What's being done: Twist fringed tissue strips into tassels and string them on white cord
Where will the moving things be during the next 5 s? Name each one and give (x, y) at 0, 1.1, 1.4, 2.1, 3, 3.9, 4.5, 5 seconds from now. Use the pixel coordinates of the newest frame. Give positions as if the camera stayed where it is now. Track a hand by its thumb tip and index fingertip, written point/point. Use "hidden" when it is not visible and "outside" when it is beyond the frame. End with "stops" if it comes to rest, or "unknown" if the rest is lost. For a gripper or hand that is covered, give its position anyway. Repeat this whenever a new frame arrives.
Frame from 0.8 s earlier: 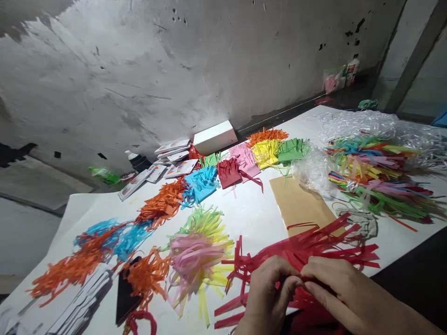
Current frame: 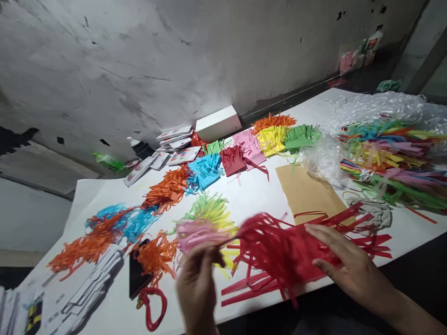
red tissue tassel: (269, 247) (193, 227) stops
red fringed tissue strip: (318, 249) (294, 248) (291, 246) (291, 251) (287, 258) (283, 257) (292, 255) (292, 258)
left hand: (212, 248)/(214, 249) (276, 249)/(280, 254) (273, 247)/(277, 250) (272, 258)/(275, 267) (280, 263)/(281, 270) (278, 261)/(284, 266) (275, 259)/(280, 262) (284, 260)/(291, 265)
right hand: (314, 261)/(305, 234) (305, 239)/(302, 237) (306, 262)/(294, 259) (308, 247)/(308, 256) (301, 258)/(299, 268) (290, 260)/(287, 267) (310, 248)/(310, 256) (303, 255)/(297, 261)

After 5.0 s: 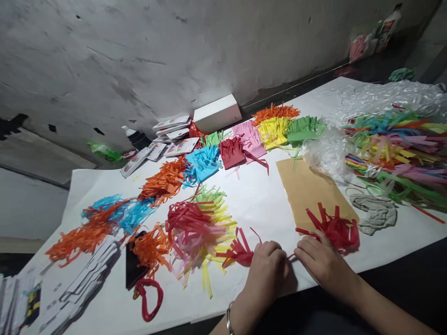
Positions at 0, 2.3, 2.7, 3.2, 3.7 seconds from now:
red fringed tissue strip: (291, 257) (391, 180) (345, 250) (317, 310) (317, 307)
left hand: (282, 257)/(289, 261) (334, 185)/(326, 193) (307, 239)/(306, 244) (301, 277)/(299, 280) (306, 277)/(305, 271)
right hand: (302, 253)/(295, 258) (358, 204)/(346, 202) (318, 245)/(314, 257) (314, 284)/(313, 302) (313, 278)/(307, 291)

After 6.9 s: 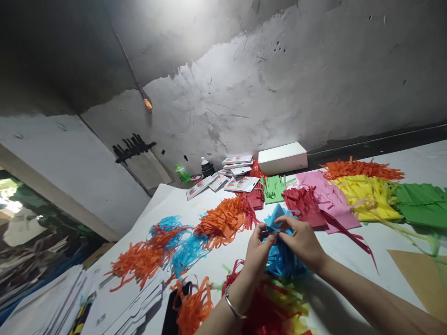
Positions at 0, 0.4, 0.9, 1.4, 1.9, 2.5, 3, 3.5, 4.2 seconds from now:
stack of blue fringed tissue: (282, 242) (284, 249) (286, 251) (286, 253) (290, 256) (291, 259) (288, 258) (293, 258) (295, 249)
left hand: (277, 231)/(273, 227) (278, 233)/(278, 234) (277, 237)/(277, 232) (282, 236)/(279, 232) (282, 241)/(285, 240) (282, 240)/(284, 243) (284, 233)/(284, 240) (285, 235)/(287, 241) (275, 232)/(281, 236)
right hand: (280, 230)/(273, 225) (281, 235)/(277, 241) (279, 240)/(278, 241) (283, 239)/(284, 244) (292, 233)/(284, 226) (288, 241)/(279, 220) (290, 236)/(277, 219) (297, 230)/(285, 217) (302, 211)/(302, 214)

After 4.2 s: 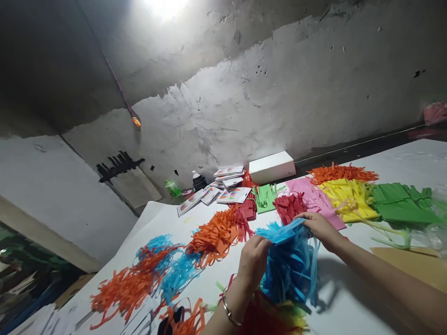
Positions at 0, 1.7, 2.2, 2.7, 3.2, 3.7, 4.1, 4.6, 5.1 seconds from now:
stack of blue fringed tissue: (288, 258) (267, 215) stops
light blue tissue tassel: (180, 274) (183, 271) (172, 263) (257, 298) stops
left hand: (266, 242)/(272, 245) (201, 256)/(196, 253) (171, 257)/(174, 256) outside outside unknown

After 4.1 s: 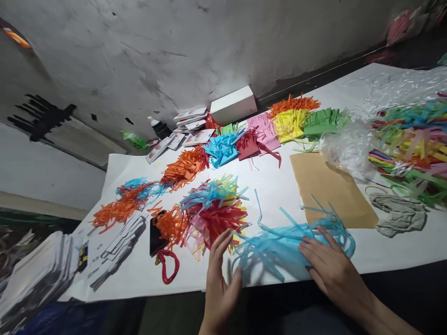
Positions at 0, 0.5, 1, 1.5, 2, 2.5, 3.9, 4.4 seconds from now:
light blue fringed tissue strip: (290, 248) (290, 245) (290, 246) (289, 241) (291, 237) (298, 236) (284, 257) (287, 258)
left hand: (240, 264)/(241, 239) (279, 260)/(290, 259) (279, 266)/(291, 268) (267, 242)/(274, 235) (266, 240)/(274, 233) (284, 243)/(291, 239) (268, 256)/(271, 259) (274, 266)/(283, 267)
right hand: (310, 258)/(296, 251) (307, 264)/(307, 237) (312, 267)/(293, 259) (306, 235)/(303, 237) (309, 233)/(308, 237) (314, 229)/(313, 240) (295, 259)/(288, 259) (307, 266)/(294, 262)

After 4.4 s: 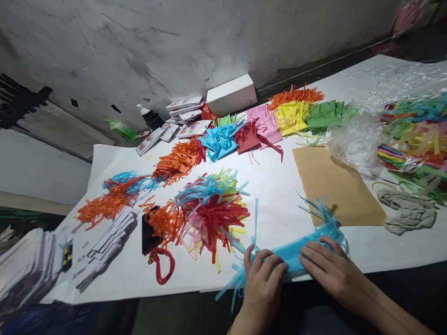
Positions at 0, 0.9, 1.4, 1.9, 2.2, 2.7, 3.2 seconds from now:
left hand: (279, 266)/(288, 267) (272, 249)/(272, 250) (279, 257)/(284, 257) (267, 254)/(272, 259) (268, 253)/(271, 256) (277, 254)/(281, 260) (273, 250)/(279, 253)
right hand: (315, 266)/(300, 261) (301, 253)/(297, 261) (295, 251)/(293, 259) (307, 238)/(307, 245) (301, 247)/(293, 248) (295, 251)/(292, 260) (304, 240)/(302, 246)

